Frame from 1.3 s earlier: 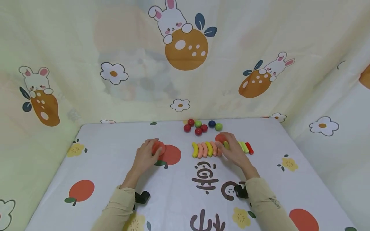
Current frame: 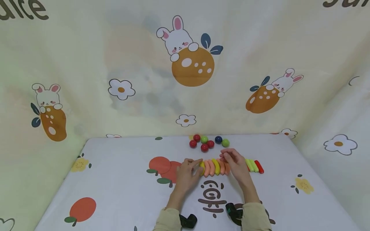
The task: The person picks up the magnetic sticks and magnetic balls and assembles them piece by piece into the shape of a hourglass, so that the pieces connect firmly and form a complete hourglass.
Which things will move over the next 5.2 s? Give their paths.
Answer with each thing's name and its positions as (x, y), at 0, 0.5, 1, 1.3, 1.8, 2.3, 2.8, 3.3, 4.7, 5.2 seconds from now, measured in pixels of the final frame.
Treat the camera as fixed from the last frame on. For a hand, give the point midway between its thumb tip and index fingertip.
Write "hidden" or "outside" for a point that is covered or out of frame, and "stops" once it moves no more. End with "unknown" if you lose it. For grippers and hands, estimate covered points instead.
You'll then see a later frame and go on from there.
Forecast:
yellow curved magnetic stick: (202, 166) (200, 167) (198, 167) (196, 165) (189, 163) (184, 168) (182, 169) (177, 167) (171, 171) (171, 171)
left hand: (207, 162) (208, 164) (205, 164) (202, 162) (195, 162) (189, 164) (188, 166) (184, 165) (178, 165) (178, 164)
right hand: (227, 150) (228, 152) (227, 153) (226, 153) (222, 153) (221, 151) (219, 151) (216, 149) (207, 146) (207, 147)

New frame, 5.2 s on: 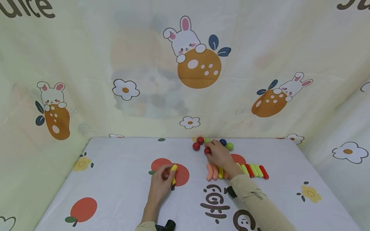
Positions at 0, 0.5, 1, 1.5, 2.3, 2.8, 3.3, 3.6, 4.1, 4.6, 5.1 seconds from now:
yellow curved magnetic stick: (173, 174) (173, 174) (173, 175) (173, 177) (175, 179) (177, 181) (178, 182) (178, 182) (177, 188) stops
red magnetic ball: (208, 151) (207, 151) (207, 155) (201, 158) (192, 161) (188, 164) (185, 166) (183, 168) (180, 172) stops
left hand: (181, 167) (181, 167) (181, 168) (181, 169) (182, 169) (185, 172) stops
right hand: (211, 150) (212, 150) (212, 153) (207, 156) (199, 159) (195, 160) (193, 163) (191, 165) (188, 169) (192, 168) (206, 162)

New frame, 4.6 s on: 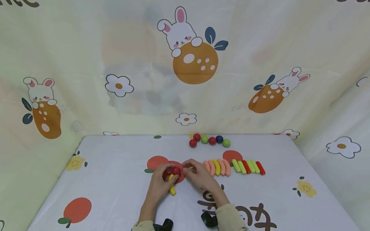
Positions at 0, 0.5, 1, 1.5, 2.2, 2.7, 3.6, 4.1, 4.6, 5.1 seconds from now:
pink curved magnetic stick: (208, 167) (208, 167) (208, 167) (206, 169) (203, 168) (203, 167) (199, 168) (196, 170) stops
right hand: (189, 166) (202, 159) (213, 157) (211, 161) (207, 163) (207, 164) (201, 165) (197, 167) stops

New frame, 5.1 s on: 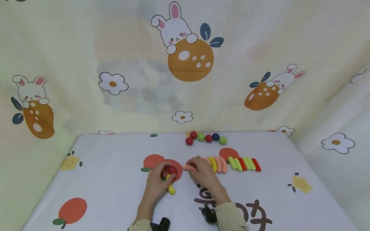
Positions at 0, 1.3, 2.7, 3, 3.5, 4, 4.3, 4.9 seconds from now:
pink curved magnetic stick: (190, 167) (184, 171) (182, 169) (180, 168) stops
right hand: (192, 165) (187, 169) (188, 168) (188, 167) (194, 162) (201, 156) (209, 151) (225, 144)

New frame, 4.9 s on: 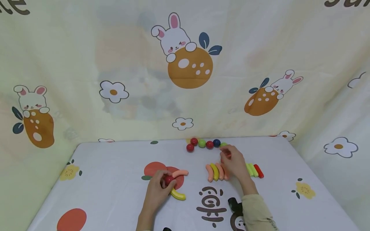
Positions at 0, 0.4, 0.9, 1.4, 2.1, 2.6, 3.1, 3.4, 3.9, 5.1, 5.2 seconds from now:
green magnetic ball: (223, 146) (223, 146) (223, 146) (224, 147) (222, 148) (220, 150) (216, 155) (214, 159) (207, 163) (194, 174) (193, 175)
right hand: (226, 150) (228, 147) (230, 145) (229, 144) (226, 147) (225, 148) (221, 152) (218, 157) (210, 160) (198, 173) (198, 173)

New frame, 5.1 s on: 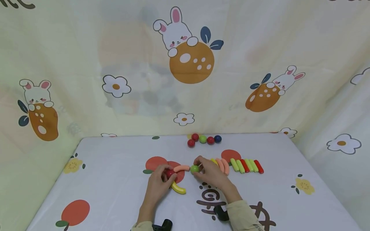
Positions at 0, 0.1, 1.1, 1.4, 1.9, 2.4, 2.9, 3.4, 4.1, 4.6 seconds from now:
left hand: (182, 170) (182, 170) (183, 171) (183, 180) (189, 183) stops
right hand: (199, 168) (198, 168) (198, 165) (198, 165) (199, 164) (199, 164) (208, 159) (219, 156) (227, 157) (227, 159)

